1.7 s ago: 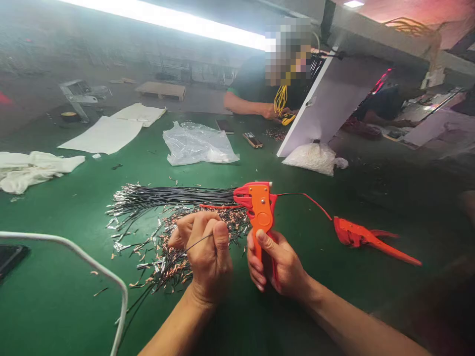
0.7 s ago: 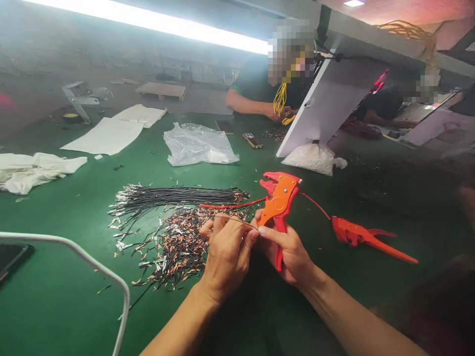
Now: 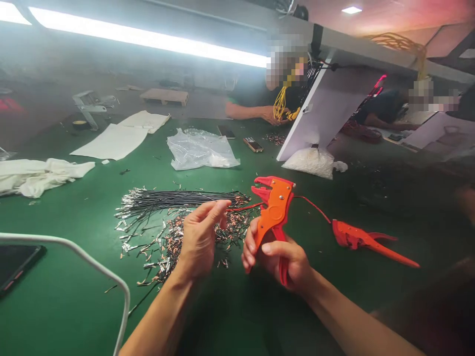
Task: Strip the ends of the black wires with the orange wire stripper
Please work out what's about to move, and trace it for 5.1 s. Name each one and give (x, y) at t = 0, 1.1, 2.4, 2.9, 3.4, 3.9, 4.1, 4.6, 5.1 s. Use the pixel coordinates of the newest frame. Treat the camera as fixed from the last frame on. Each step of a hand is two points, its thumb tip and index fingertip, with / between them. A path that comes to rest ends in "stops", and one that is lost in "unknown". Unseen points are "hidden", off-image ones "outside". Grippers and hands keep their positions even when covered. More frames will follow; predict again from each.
orange wire stripper: (274, 215) (277, 212) (258, 240) (260, 239) (257, 240) (259, 241) (259, 240) (260, 233) (260, 232)
left hand: (228, 202)/(230, 203) (236, 211)/(233, 215) (219, 203)/(219, 202) (221, 203)/(221, 205) (217, 201)/(220, 207) (219, 202)/(220, 208) (218, 202)/(220, 208) (218, 202)/(220, 213) (227, 206)/(227, 209)
right hand: (266, 249)/(256, 235) (266, 259)/(254, 229) (261, 289)/(234, 266) (253, 268)/(244, 266) (255, 272)/(244, 272) (255, 271)/(250, 276) (256, 273)/(253, 275) (252, 255)/(257, 267) (258, 257)/(250, 268)

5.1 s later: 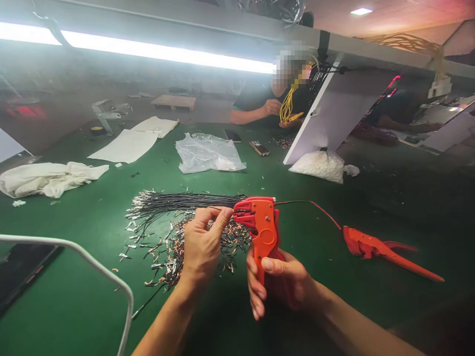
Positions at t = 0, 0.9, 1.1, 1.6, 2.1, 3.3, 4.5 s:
thin black wire: hidden (163, 191) (159, 193) (203, 210) (149, 195) (193, 216) (190, 215)
left hand: (232, 210)/(232, 213) (228, 210)/(232, 214) (229, 210)/(232, 220) (229, 210)/(231, 223) (231, 211)/(233, 222) (231, 212)/(233, 230) (229, 212)/(231, 232)

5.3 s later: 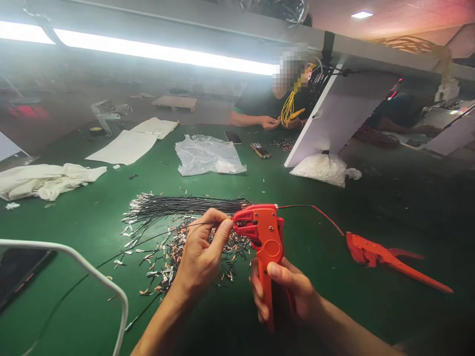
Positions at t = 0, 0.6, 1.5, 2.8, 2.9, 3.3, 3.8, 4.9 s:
orange wire stripper: (271, 248) (273, 249) (269, 247) (272, 249) (273, 251) (271, 253) (266, 249) (263, 273)
thin black wire: (141, 242) (151, 243) (150, 235) (164, 227) (164, 226) (172, 221) (173, 219) (151, 218)
left hand: (231, 221)/(233, 233) (231, 221)/(231, 233) (227, 215)/(224, 238) (231, 219)/(227, 234) (230, 218)/(226, 235) (230, 218)/(225, 233) (225, 212)/(220, 229) (209, 220)/(203, 242)
right hand: (268, 265)/(258, 288) (270, 266)/(265, 296) (264, 262)/(263, 298) (271, 267)/(263, 302) (270, 267)/(263, 302) (263, 269)/(263, 302) (264, 267)/(253, 296) (269, 313)/(240, 297)

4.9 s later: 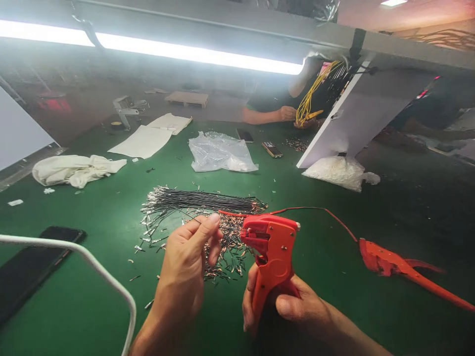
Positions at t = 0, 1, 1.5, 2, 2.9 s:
orange wire stripper: (275, 269) (276, 273) (271, 273) (280, 249) (248, 284)
thin black wire: (174, 209) (180, 210) (177, 213) (165, 211) (163, 223)
left hand: (227, 214)/(220, 235) (231, 221)/(224, 245) (228, 222)/(219, 239) (215, 216)/(209, 234) (237, 231)/(238, 246)
right hand: (281, 306)/(252, 289) (276, 307)/(259, 303) (265, 299)/(261, 309) (285, 270)/(258, 272) (253, 301)/(251, 271)

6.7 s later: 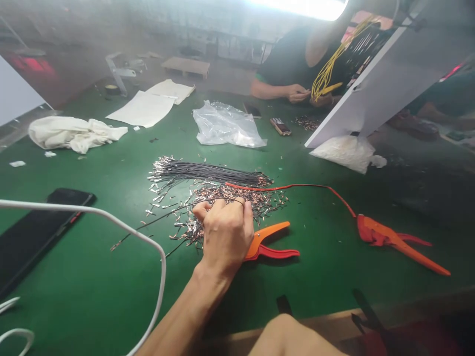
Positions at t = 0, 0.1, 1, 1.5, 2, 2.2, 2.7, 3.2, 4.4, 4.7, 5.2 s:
orange wire stripper: (256, 245) (256, 245) (256, 245) (251, 249) (281, 189) (276, 182) (264, 191) (264, 193) (271, 204) (277, 206) (268, 213)
thin black wire: (165, 216) (164, 220) (165, 202) (165, 190) (153, 199) (153, 203) (163, 212) (184, 231) (173, 232) (154, 215) (161, 222)

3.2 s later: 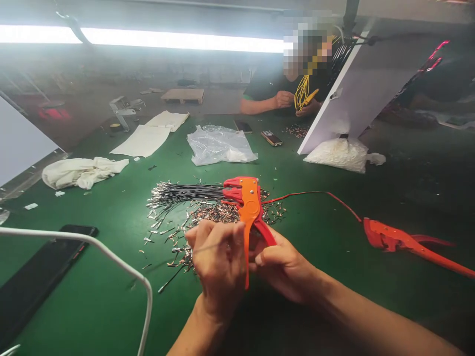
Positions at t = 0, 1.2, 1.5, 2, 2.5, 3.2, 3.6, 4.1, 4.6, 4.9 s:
orange wire stripper: (251, 211) (258, 221) (264, 223) (255, 232) (261, 227) (258, 234) (258, 235) (259, 227) (268, 212) (274, 223)
thin black wire: (172, 259) (159, 262) (142, 246) (149, 253) (158, 250) (164, 254) (170, 254) (173, 246) (168, 242) (169, 240)
left hand: (238, 228)/(244, 238) (214, 222)/(224, 242) (214, 212)/(222, 240) (222, 215)/(233, 246) (224, 219)/(237, 248) (228, 218)/(241, 246) (233, 221)/(248, 247) (233, 213)/(245, 247) (228, 211)/(236, 239) (235, 211)/(241, 242)
right hand: (260, 268)/(242, 223) (269, 279)/(251, 223) (261, 272)/(246, 235) (253, 273)/(238, 249) (257, 268)/(244, 256) (255, 273)/(241, 256) (256, 268)/(236, 256) (258, 255)/(251, 266) (280, 238)/(253, 240) (294, 254)/(273, 265)

